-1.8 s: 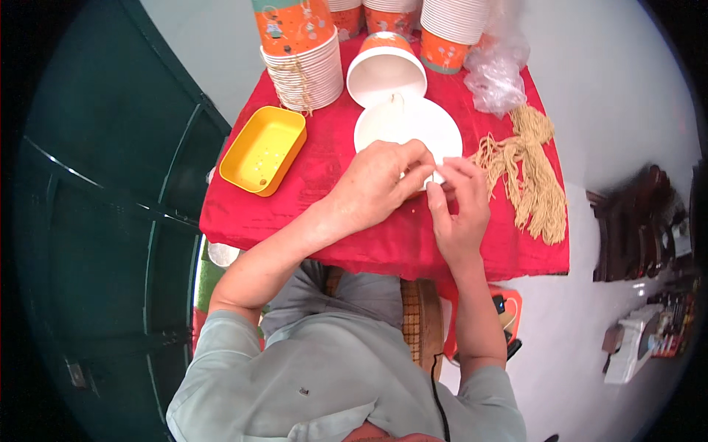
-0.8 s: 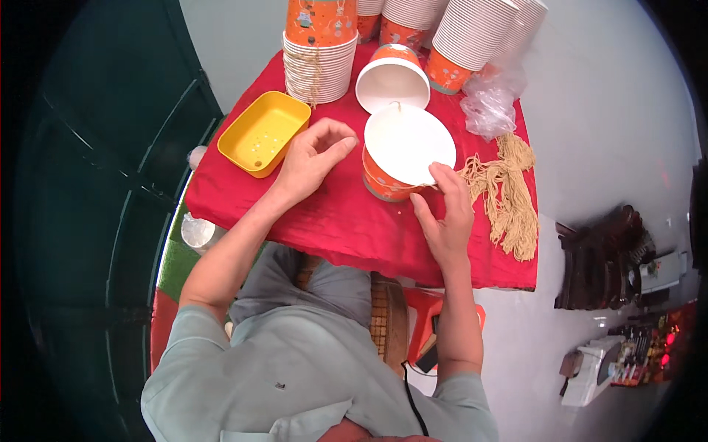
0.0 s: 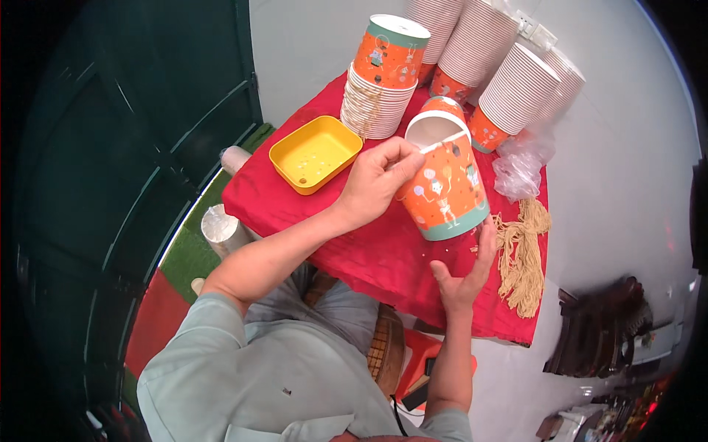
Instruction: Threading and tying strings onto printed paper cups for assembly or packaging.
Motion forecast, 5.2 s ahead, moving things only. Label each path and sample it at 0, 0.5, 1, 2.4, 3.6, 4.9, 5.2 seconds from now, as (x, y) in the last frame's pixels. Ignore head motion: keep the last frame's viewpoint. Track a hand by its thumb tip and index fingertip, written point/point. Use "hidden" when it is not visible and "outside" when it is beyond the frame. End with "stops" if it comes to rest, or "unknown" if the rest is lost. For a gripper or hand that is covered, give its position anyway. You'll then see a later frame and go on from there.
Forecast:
orange printed paper cup: (445, 188) (433, 185) (431, 22) (381, 60) (395, 54) stops
orange printed paper cup: (434, 125) (434, 125) (434, 125) (434, 125) (436, 142) (431, 155) (437, 168)
tan string: (386, 189) (371, 198) (383, 64) hidden hidden hidden hidden
left hand: (422, 164)/(420, 170) (402, 127)/(413, 140) (380, 25)/(386, 31) (360, 74)/(357, 65) (416, 147)/(412, 120) (408, 149)/(414, 127) (425, 149)/(433, 130)
right hand: (425, 261)/(488, 225) (418, 245)/(495, 190) (435, 21)/outside (379, 45)/(372, 30) (451, 175)/(466, 158) (454, 177)/(462, 163) (472, 176)/(474, 172)

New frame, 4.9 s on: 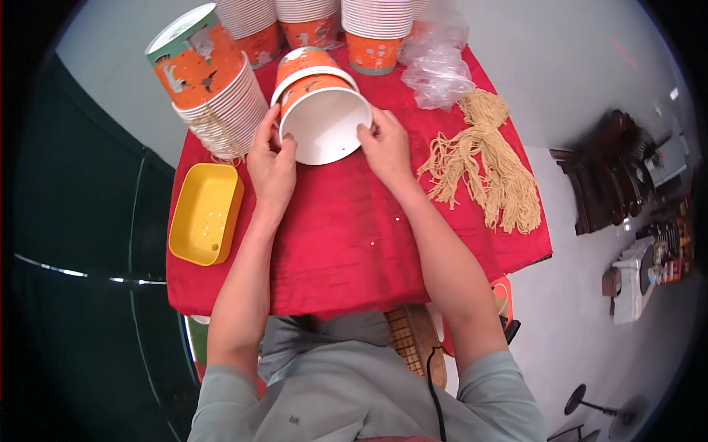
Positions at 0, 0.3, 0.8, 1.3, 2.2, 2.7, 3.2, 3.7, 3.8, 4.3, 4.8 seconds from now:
orange printed paper cup: (323, 118) (333, 133) (331, 150) (334, 149) (328, 153) stops
tan string: hidden hidden hidden hidden (419, 192) (404, 186) (368, 174) (365, 188) (371, 196) (374, 205) (343, 204)
left hand: (287, 137)/(279, 109) (295, 133)/(286, 107) (313, 144)/(309, 129) (324, 152)/(315, 138) (402, 213)/(410, 202) (410, 207)/(407, 172) (321, 229)/(339, 232) (298, 251)/(303, 241) (298, 252)/(308, 233) (313, 235)/(319, 227) (333, 208)/(343, 218)
right hand: (361, 127)/(361, 106) (376, 118)/(377, 111) (396, 106)/(393, 115) (437, 132)/(444, 134) (427, 190)/(430, 189) (412, 186)/(413, 188) (409, 134)/(408, 137) (423, 145)/(426, 149) (432, 146)/(435, 149) (453, 118)/(458, 112) (343, 219)/(336, 206)

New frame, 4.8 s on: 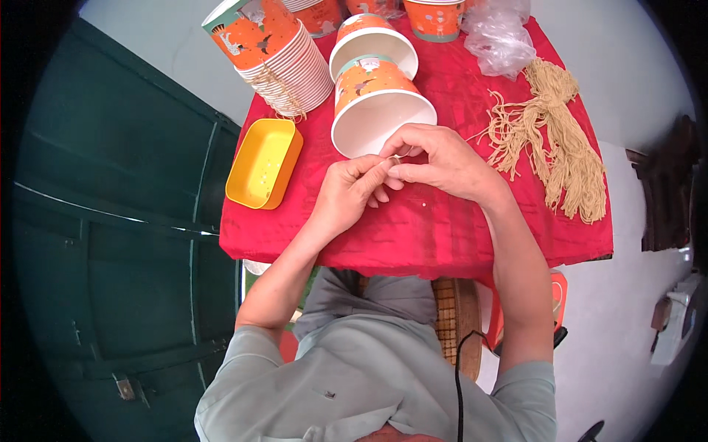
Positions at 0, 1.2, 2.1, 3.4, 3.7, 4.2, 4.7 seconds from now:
orange printed paper cup: (381, 105) (381, 105) (381, 105) (349, 109) (360, 106) stops
tan string: (396, 159) (379, 166) (389, 165) (402, 135) (388, 143) stops
left hand: (386, 162)/(396, 175) (366, 158)/(377, 178) (380, 164)/(385, 177) (392, 152)/(386, 142) (378, 160)/(376, 143) (379, 161)/(370, 135) (380, 160)/(372, 136)
right hand: (393, 172)/(388, 159) (389, 170)/(389, 172) (395, 167)/(395, 171) (411, 138)/(410, 141) (399, 145)/(401, 145) (398, 149)/(400, 148) (400, 151)/(402, 149)

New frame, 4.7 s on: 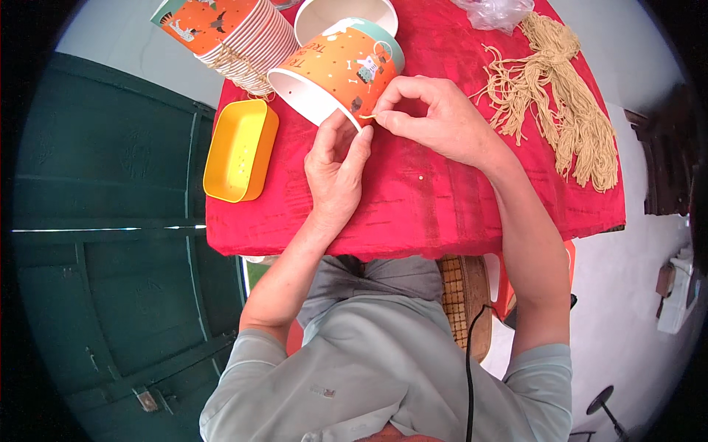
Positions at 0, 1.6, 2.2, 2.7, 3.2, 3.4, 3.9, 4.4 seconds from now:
orange printed paper cup: (337, 73) (321, 96) (319, 103) (320, 86) (319, 65) (348, 57) (356, 59) (335, 83)
tan string: (370, 116) (415, 140) (374, 119) (360, 135) (362, 110) (425, 113) (446, 124) (402, 101)
left hand: (365, 132)/(353, 106) (370, 130)/(365, 111) (361, 130)/(361, 127) (345, 136)/(349, 137) (370, 123)/(367, 92) (405, 96)/(407, 66) (413, 104)/(412, 78) (400, 107)/(394, 98)
right hand: (386, 120)/(388, 117) (389, 120)/(392, 118) (392, 121)/(391, 110) (371, 143)/(354, 127) (375, 103)/(376, 97) (417, 80)/(419, 74) (423, 86)/(424, 88) (407, 100)/(408, 105)

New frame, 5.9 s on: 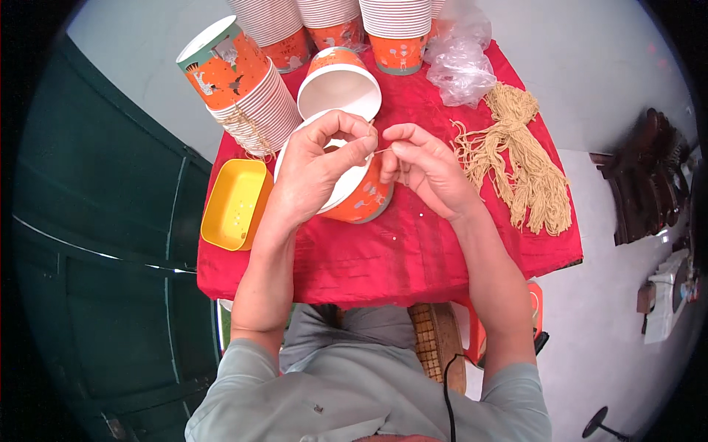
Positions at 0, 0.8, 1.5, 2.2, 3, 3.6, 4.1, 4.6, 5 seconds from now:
orange printed paper cup: (337, 177) (312, 167) (318, 166) (311, 160) stops
tan string: (381, 151) (381, 159) (385, 190) (377, 178) (367, 156) (384, 207) (384, 192) (375, 189) (374, 181)
left hand: (370, 137)/(370, 136) (370, 164)/(374, 168) (368, 153)/(376, 164) (363, 149)/(372, 159) (363, 159)/(364, 154) (361, 162)/(370, 149) (356, 161)/(368, 145) (353, 156)/(355, 146) (353, 158)/(351, 148)
right hand: (402, 143)/(386, 137) (370, 135)/(366, 127) (399, 135)/(402, 124) (379, 160)/(380, 147) (378, 155)/(374, 141) (387, 148)/(382, 147) (368, 161)/(366, 156) (374, 142)/(361, 156) (372, 146)/(362, 154)

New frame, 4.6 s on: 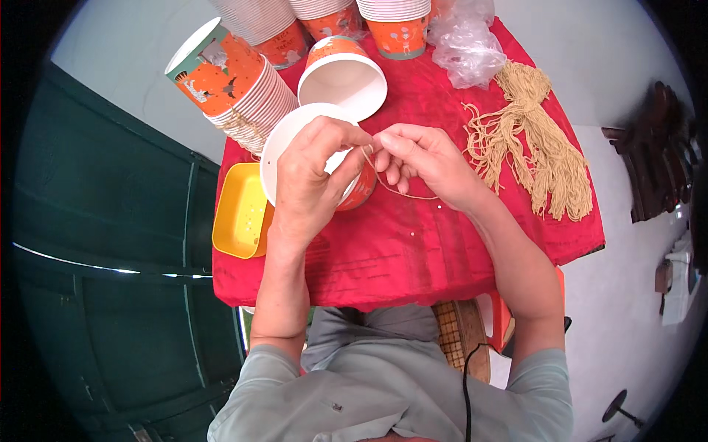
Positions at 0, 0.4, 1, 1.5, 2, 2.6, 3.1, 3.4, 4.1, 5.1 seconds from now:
orange printed paper cup: (315, 155) (315, 155) (315, 155) (315, 155) (315, 155) (315, 155) (325, 165) (330, 158) (318, 142) (318, 142)
tan string: (389, 188) (387, 179) (386, 185) (389, 187) (386, 184) (378, 153) (307, 140) (332, 150) (331, 143) (359, 159)
left hand: (363, 155)/(364, 144) (363, 156)/(360, 146) (349, 141)/(349, 140) (337, 132)/(340, 140) (344, 133)/(348, 137) (344, 126)/(354, 130) (189, 133)/(195, 99) (298, 152)/(295, 144) (334, 180)/(337, 168) (352, 169)/(349, 166)
right hand: (385, 138)/(372, 153) (382, 142)/(373, 150) (379, 150)/(376, 154) (382, 161)/(382, 161) (397, 145)/(393, 145) (393, 154)/(394, 151) (383, 171)/(386, 167) (381, 161)/(384, 158) (356, 184)/(364, 180) (375, 173)/(375, 166)

